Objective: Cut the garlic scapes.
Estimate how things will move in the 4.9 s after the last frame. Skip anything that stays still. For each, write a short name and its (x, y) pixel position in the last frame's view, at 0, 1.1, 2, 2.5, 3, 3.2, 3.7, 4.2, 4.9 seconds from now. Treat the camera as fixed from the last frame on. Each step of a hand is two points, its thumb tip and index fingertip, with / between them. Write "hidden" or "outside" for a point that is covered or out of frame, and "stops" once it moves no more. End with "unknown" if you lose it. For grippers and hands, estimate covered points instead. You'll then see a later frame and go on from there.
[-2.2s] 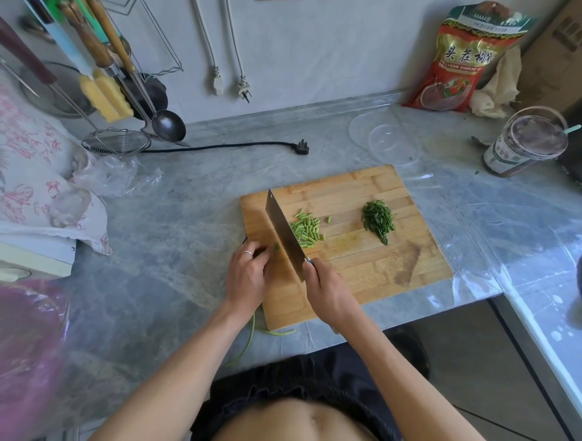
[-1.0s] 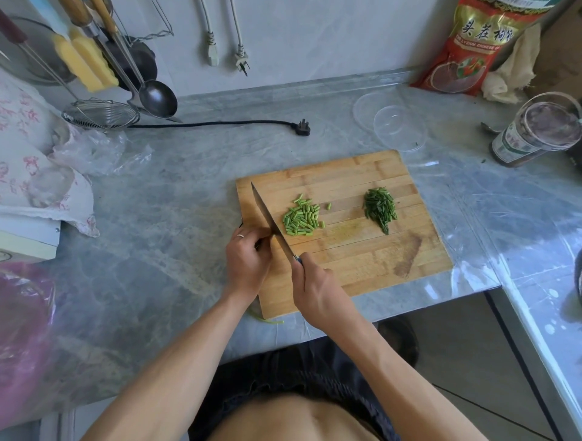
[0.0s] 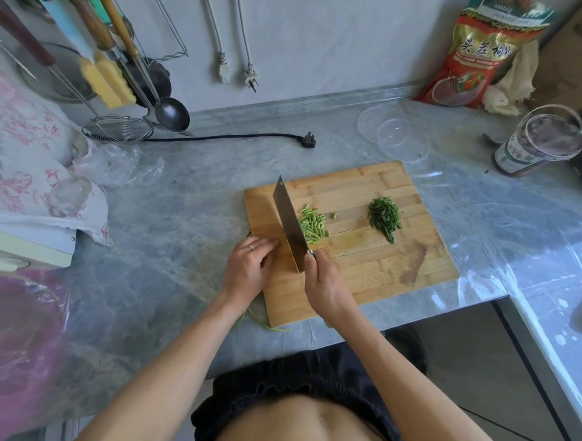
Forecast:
steel cleaver: (291, 225) (278, 233) (270, 226) (289, 226) (290, 226) (288, 227) (282, 230) (274, 240) (286, 223)
right hand: (308, 256)/(309, 272) (306, 265)/(299, 283) (289, 261)/(294, 269) (306, 253)/(306, 271) (304, 258)/(307, 274) (304, 258)/(307, 274) (305, 268)/(310, 286) (294, 276)/(298, 287) (305, 258)/(307, 274)

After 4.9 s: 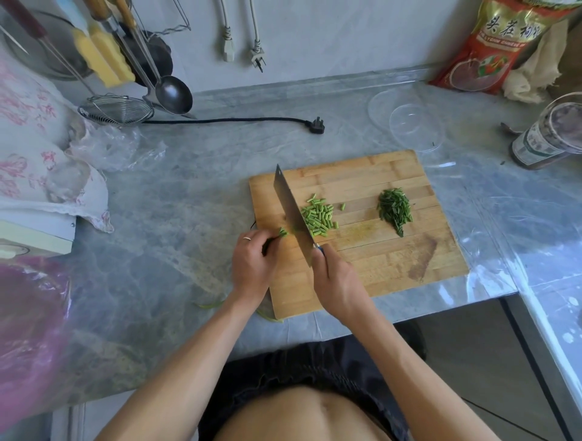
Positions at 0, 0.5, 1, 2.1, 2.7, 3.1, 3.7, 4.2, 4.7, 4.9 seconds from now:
steel cleaver: (295, 215) (288, 219) (283, 219) (275, 230) (270, 221) (284, 222) (293, 225) stops
bunch of long garlic scapes: (267, 245) (268, 245) (266, 249) (263, 249) (263, 249) (263, 248) (259, 241) (250, 252) (254, 246) (255, 246)
left hand: (275, 240)/(277, 237) (278, 240)/(276, 239) (271, 245)/(274, 238) (273, 241)/(280, 237) (269, 245)/(279, 242) (270, 245)/(277, 238) (271, 232)/(273, 229) (252, 234)/(256, 231) (267, 246)/(265, 242) (271, 245)/(262, 228)
right hand: (313, 251)/(316, 268) (310, 251)/(316, 270) (311, 250)/(316, 265) (301, 262)/(307, 281) (290, 255)/(292, 262) (304, 255)/(305, 272) (314, 258)/(317, 278) stops

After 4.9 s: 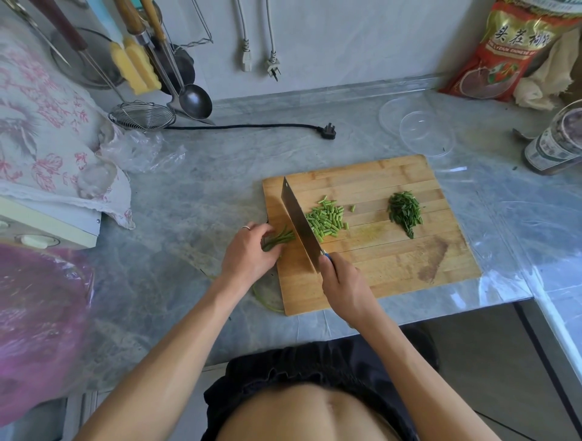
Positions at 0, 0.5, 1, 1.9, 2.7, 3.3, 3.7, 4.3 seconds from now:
steel cleaver: (301, 224) (304, 222) (305, 221) (311, 231) (323, 247) (323, 249) (322, 253) (318, 252)
bunch of long garlic scapes: (267, 245) (259, 243) (260, 224) (249, 238) stops
bunch of short garlic scapes: hidden (278, 240) (278, 240) (282, 249) (285, 260) (284, 257) (283, 256) (288, 264)
left hand: (283, 243)/(274, 228) (265, 229)/(270, 229) (271, 218)/(270, 212) (283, 251)/(286, 244) (285, 262)/(286, 251) (276, 248)/(279, 246) (286, 262)/(284, 257) (288, 267)/(285, 256)
right hand: (323, 256)/(325, 277) (325, 255)/(330, 278) (326, 253)/(331, 276) (335, 266)/(337, 286) (349, 282)/(349, 303) (349, 286)/(349, 306) (347, 287)/(347, 307) (344, 291)/(348, 314)

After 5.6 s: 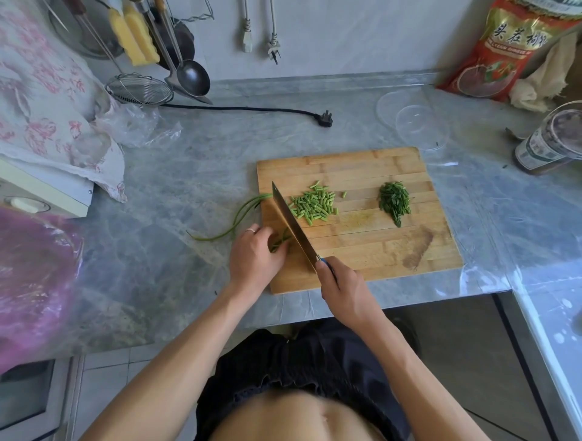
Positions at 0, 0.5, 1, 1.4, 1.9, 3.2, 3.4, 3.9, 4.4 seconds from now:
left hand: (285, 241)/(275, 240) (268, 229)/(269, 229) (284, 244)/(280, 230) (278, 253)/(273, 252) (280, 248)/(276, 236) (280, 243)/(279, 241) (282, 245)/(276, 237) (278, 247)/(280, 239) (278, 251)/(282, 239)
right hand: (319, 261)/(321, 278) (323, 260)/(326, 280) (322, 261)/(324, 280) (324, 261)/(327, 281) (322, 263)/(325, 282) (320, 262)/(325, 282) (320, 257)/(327, 278) (322, 262)/(333, 283) (324, 271)/(335, 291)

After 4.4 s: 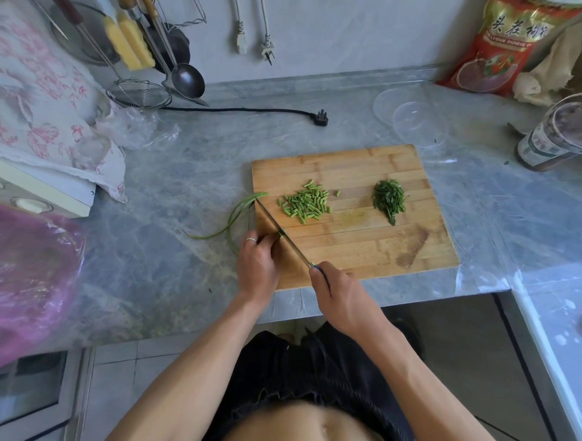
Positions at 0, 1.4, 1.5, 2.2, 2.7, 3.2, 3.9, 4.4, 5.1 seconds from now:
steel cleaver: (284, 235) (287, 234) (288, 236) (285, 233) (293, 219) (304, 220) (306, 214) (304, 206) (259, 163)
bunch of short garlic scapes: (275, 243) (273, 247) (272, 247) (272, 250) (268, 244) (272, 244) (273, 230) (235, 231) (222, 182)
left hand: (271, 249)/(276, 237) (272, 245)/(278, 240) (273, 245)/(277, 242) (270, 247)/(276, 244) (275, 244)/(274, 237) (282, 242)/(273, 237) (263, 241)/(269, 225) (246, 230)/(249, 222) (210, 176)/(214, 171)
right hand: (313, 267)/(324, 287) (314, 262)/(321, 274) (319, 266)/(323, 279) (312, 261)/(320, 273) (323, 251)/(330, 267) (335, 254)/(340, 269) (335, 249)/(339, 267) (331, 239)/(333, 260) (281, 190)/(285, 213)

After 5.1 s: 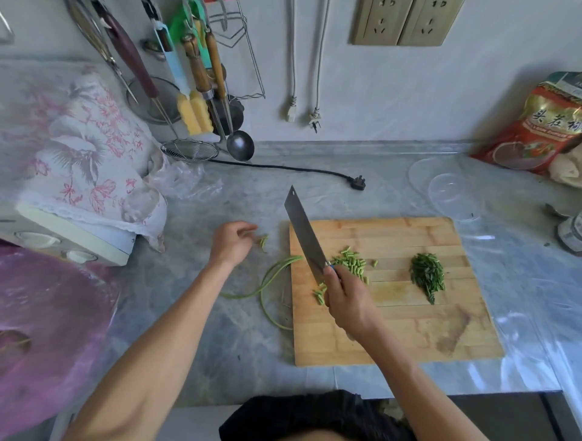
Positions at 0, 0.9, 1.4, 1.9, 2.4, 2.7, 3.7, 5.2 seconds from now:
steel cleaver: (306, 236) (318, 277) (321, 263) (318, 265) (310, 267) (314, 267) (326, 258) (320, 266)
bunch of long garlic scapes: (265, 284) (263, 288) (278, 280) (286, 284) (288, 283) stops
left hand: (250, 234)/(253, 228) (269, 268)/(276, 259) (295, 274)/(296, 269) (297, 276)/(297, 275) (297, 279)/(301, 273) (299, 279)/(303, 272) (295, 284)/(301, 274) (300, 278)/(305, 274)
right hand: (327, 267)/(328, 289) (339, 306)/(334, 326) (338, 293)/(336, 315) (334, 299)/(335, 321) (327, 305)/(329, 324) (328, 305)/(332, 326) (331, 298)/(331, 312) (331, 305)/(335, 327)

